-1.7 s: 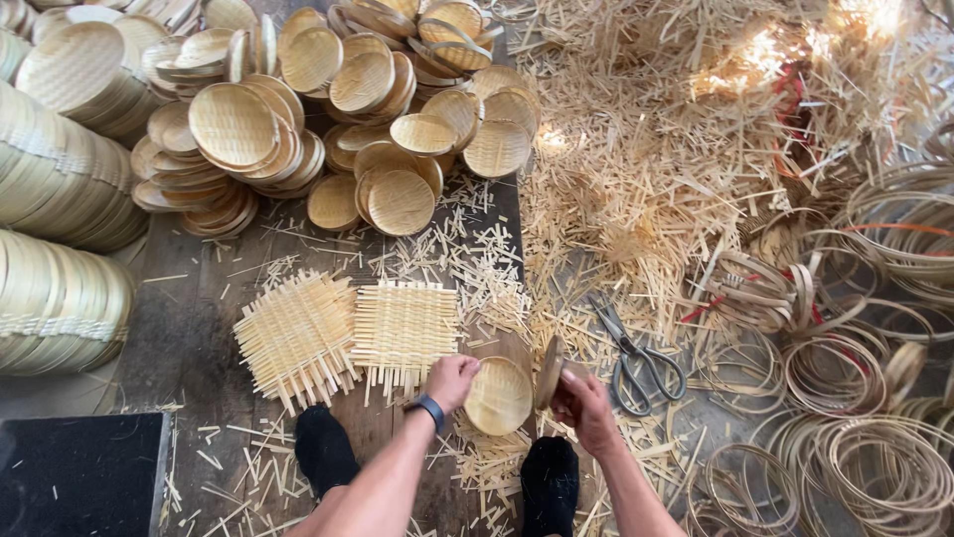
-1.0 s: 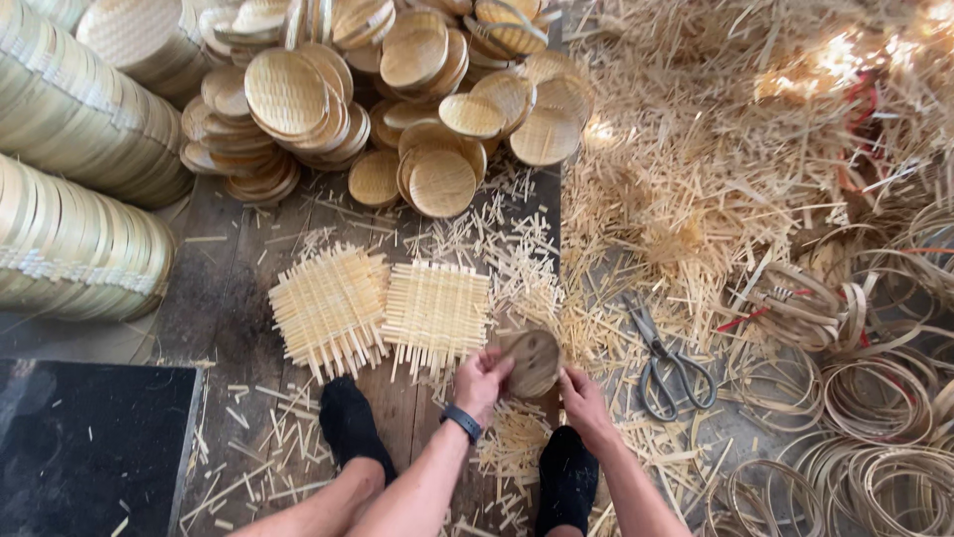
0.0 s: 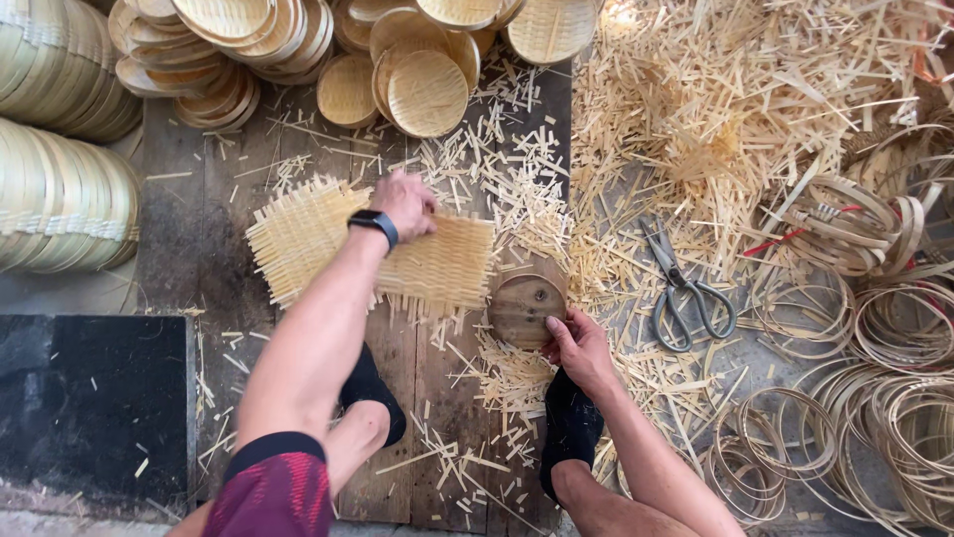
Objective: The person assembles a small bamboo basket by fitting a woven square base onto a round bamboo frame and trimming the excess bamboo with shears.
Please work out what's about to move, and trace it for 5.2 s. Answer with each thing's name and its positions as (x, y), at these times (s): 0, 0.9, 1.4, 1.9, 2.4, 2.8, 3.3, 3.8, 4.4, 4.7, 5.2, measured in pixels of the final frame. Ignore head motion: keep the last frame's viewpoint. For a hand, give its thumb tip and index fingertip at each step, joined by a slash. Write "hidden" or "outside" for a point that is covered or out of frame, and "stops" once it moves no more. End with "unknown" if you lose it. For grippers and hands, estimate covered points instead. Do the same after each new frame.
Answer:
round wooden mold with block handle: (526, 310) (522, 311) (505, 307) (501, 304) hidden hidden hidden hidden hidden hidden hidden
stack of woven bamboo squares: (432, 260) (326, 243) (339, 254) stops
woven bamboo base: hidden hidden (281, 205) (279, 269) (436, 316) (448, 327) (471, 270) (506, 278) (514, 312) (513, 312) (518, 301)
woven bamboo base: hidden hidden hidden hidden hidden hidden hidden (393, 268) (280, 290) stops
left hand: (435, 232)/(434, 211) (323, 273)/(313, 270) (241, 242)/(240, 245) (240, 254)/(239, 261) (395, 286)/(414, 273) (378, 315)/(397, 295) (461, 298)/(449, 298) (373, 277)/(355, 275) (475, 313)/(447, 299) (477, 317)/(469, 314) (482, 310)/(474, 295)
right hand: (549, 321)/(545, 315) (545, 318)/(543, 322) (532, 314)/(531, 320) (529, 316)/(554, 302) (477, 310)/(513, 262) (508, 294)/(515, 291) (471, 331)/(486, 319) (564, 297)/(556, 297) (565, 328)/(560, 324) (545, 320)/(549, 309) (609, 305)/(620, 298)

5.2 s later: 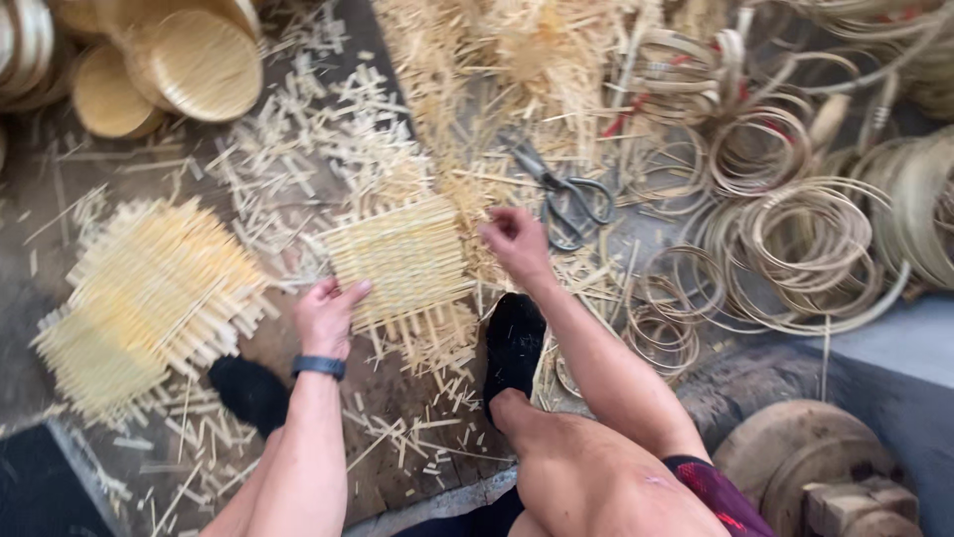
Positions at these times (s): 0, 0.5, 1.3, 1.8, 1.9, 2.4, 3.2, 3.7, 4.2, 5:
woven bamboo base: (396, 263) (400, 277) (400, 277) (400, 277) (400, 277) (400, 277) (400, 277) (412, 255) (415, 252) (423, 246)
thin round bamboo hoop: hidden (665, 186) (463, 351) (458, 341) (430, 321) (430, 310) (423, 268) (419, 260) (419, 256) (420, 249)
left hand: (366, 285)/(353, 272) (328, 271)/(297, 264) (401, 254)/(454, 289) (396, 251)/(423, 295) (351, 260)/(386, 269) (393, 262)/(384, 285) (381, 264)/(371, 254) (381, 260)/(370, 252) (383, 259)/(374, 255) (385, 242)/(375, 244)
right hand: (488, 228)/(496, 217) (677, 177)/(682, 178) (451, 318)/(431, 297) (428, 299)/(430, 280) (453, 264)/(443, 260) (445, 255)/(469, 292) (457, 240)/(465, 229) (453, 241)/(456, 235) (454, 239)/(458, 235) (459, 235)/(463, 226)

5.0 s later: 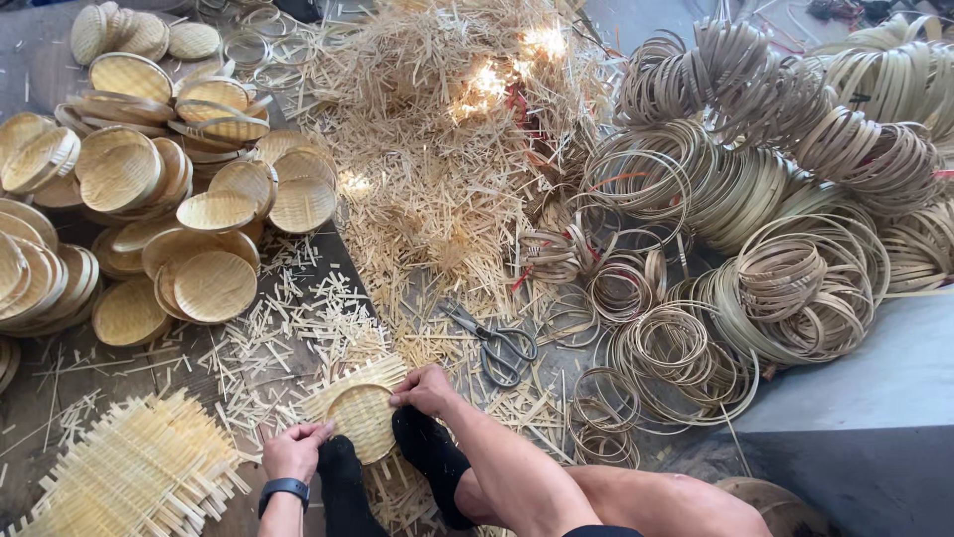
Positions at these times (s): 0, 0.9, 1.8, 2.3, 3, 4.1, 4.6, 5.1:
round wooden mold with block handle: hidden hidden hidden hidden hidden (333, 400) (350, 395) (356, 395)
metal shears: (490, 340) (490, 340) (490, 340) (490, 340) hidden (470, 361) (445, 394) (429, 382)
woven bamboo base: (359, 413) (389, 417) (370, 433) (371, 449) hidden (310, 350) (329, 347) (339, 345)
thin round bamboo hoop: (359, 422) (385, 420) (367, 435) (393, 429) hidden (334, 401) (351, 397) (356, 397)
left hand: (329, 423)/(320, 428) (371, 382)/(365, 386) (370, 390)/(370, 393) (392, 386)/(394, 387) (378, 413)/(370, 389) (352, 415)/(326, 382) (371, 392)/(335, 396) (374, 397)/(340, 391)
right hand: (391, 401)/(394, 394) (380, 449)/(382, 471) (378, 401)/(388, 409) (406, 400)/(412, 392) outside (483, 381)/(485, 368) (445, 415)/(461, 387) (444, 389)/(459, 379)

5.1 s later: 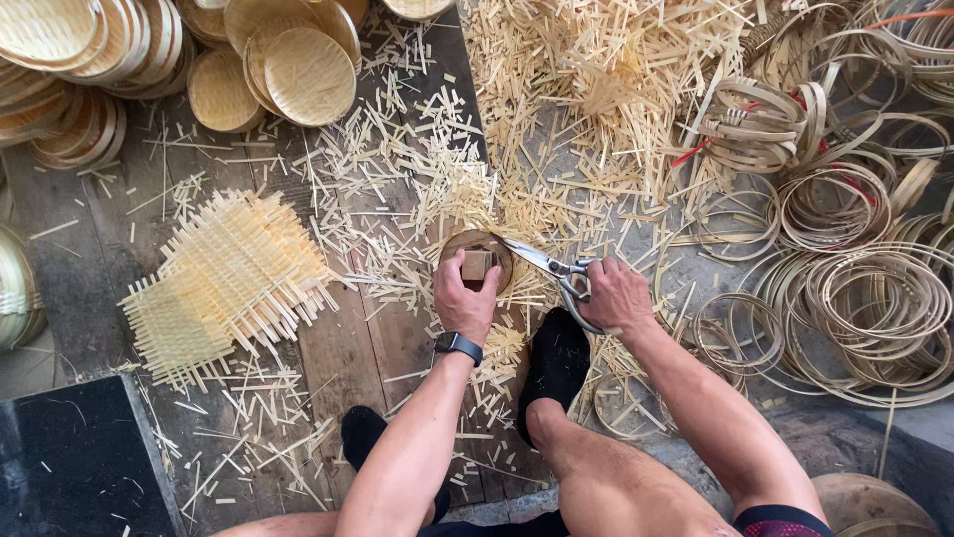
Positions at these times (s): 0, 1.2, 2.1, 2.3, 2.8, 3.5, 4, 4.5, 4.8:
round wooden mold with block handle: (477, 264) (480, 266) (481, 269) (484, 274) (484, 270) (482, 277) stops
metal shears: (563, 274) (553, 268) (546, 258) (556, 259) (558, 259) (546, 257) (554, 258) (558, 251) (619, 217)
thin round bamboo hoop: (477, 265) (480, 267) (481, 271) (484, 275) (484, 272) (482, 279) stops
left hand: (496, 271)/(461, 255) (495, 285)/(476, 249) (496, 295)/(502, 255) (489, 295)/(482, 257) (500, 292)/(492, 257) (473, 297)/(486, 260) (485, 295)/(498, 270) (486, 297)/(506, 279) (511, 298)/(475, 250)
right hand: (576, 283)/(597, 276) (562, 291)/(594, 268) (562, 277)/(589, 254) (593, 265)/(603, 256) (583, 266)/(601, 256) (583, 261)/(594, 254) (585, 263)/(606, 263) (591, 260)/(603, 260) (616, 267)/(654, 229)

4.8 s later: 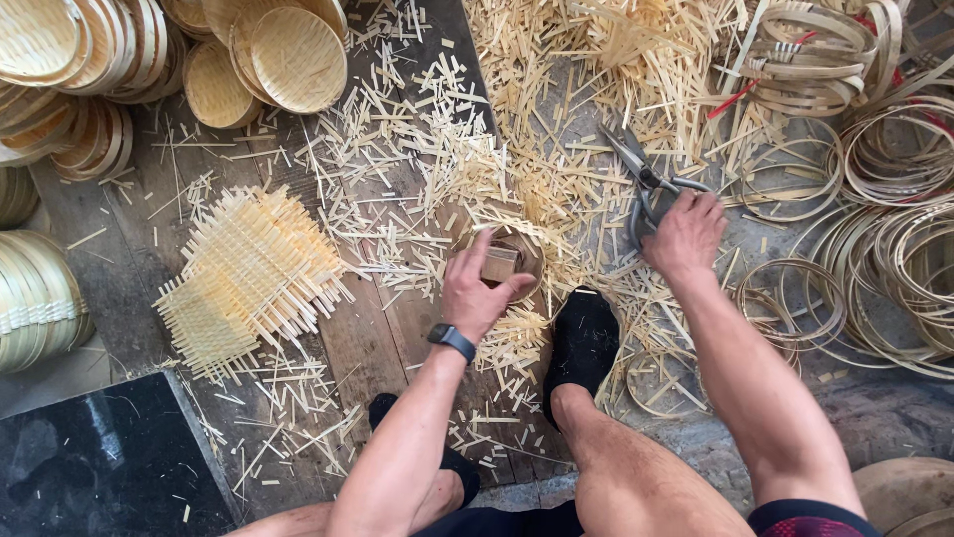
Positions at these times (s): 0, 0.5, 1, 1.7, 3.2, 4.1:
round wooden mold with block handle: (499, 263) (542, 236) (504, 269) (499, 281) (486, 278) (487, 292)
thin round bamboo hoop: (499, 264) (537, 237) (504, 269) (499, 281) (485, 268) (473, 300)
left hand: (527, 280)/(487, 230) (508, 254)/(496, 235) (473, 266)/(468, 254) (467, 292)/(469, 279) (470, 274)/(473, 258) (418, 287)/(451, 275)
right hand: (646, 237)/(690, 192) (568, 213)/(563, 216) (535, 240)/(538, 235) (533, 283)/(537, 281) (518, 267)/(505, 254) (494, 289)/(517, 284)

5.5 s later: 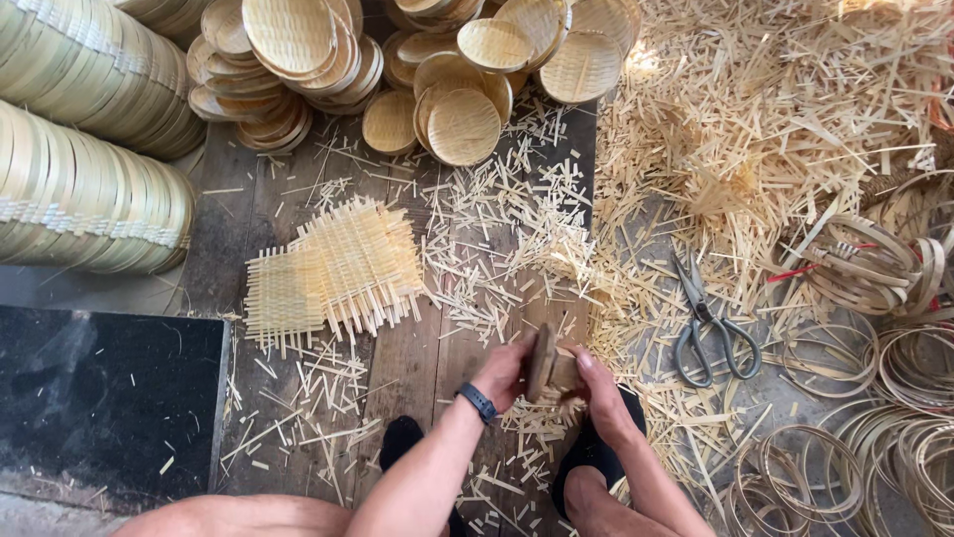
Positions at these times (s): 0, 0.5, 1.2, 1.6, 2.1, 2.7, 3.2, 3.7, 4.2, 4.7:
round wooden mold with block handle: (549, 367) (526, 336) (533, 334) hidden hidden hidden hidden hidden hidden hidden
woven bamboo base: (285, 294) (285, 294) (265, 242) (537, 332) (531, 347) (530, 341) (531, 331) (531, 329) (543, 383) (543, 383)
thin round bamboo hoop: hidden hidden hidden hidden hidden hidden hidden (845, 356) (780, 413) (582, 486)
left hand: (530, 329)/(545, 345) (390, 298)/(359, 266) (281, 289)/(281, 285) (519, 376)/(516, 366) (495, 346)/(491, 336) (509, 353)/(497, 313) (525, 374)/(539, 350) (527, 381)/(544, 345) (594, 365)/(594, 335) (561, 327)/(562, 410)
right hand: (587, 357)/(558, 354) (562, 346)/(557, 338) (574, 347)/(568, 351) (564, 349)/(566, 342) (561, 356)/(569, 345) (561, 350)/(573, 341) (589, 340)/(601, 333) (818, 405)/(837, 389) (779, 403)/(777, 380) (568, 419)/(561, 413)

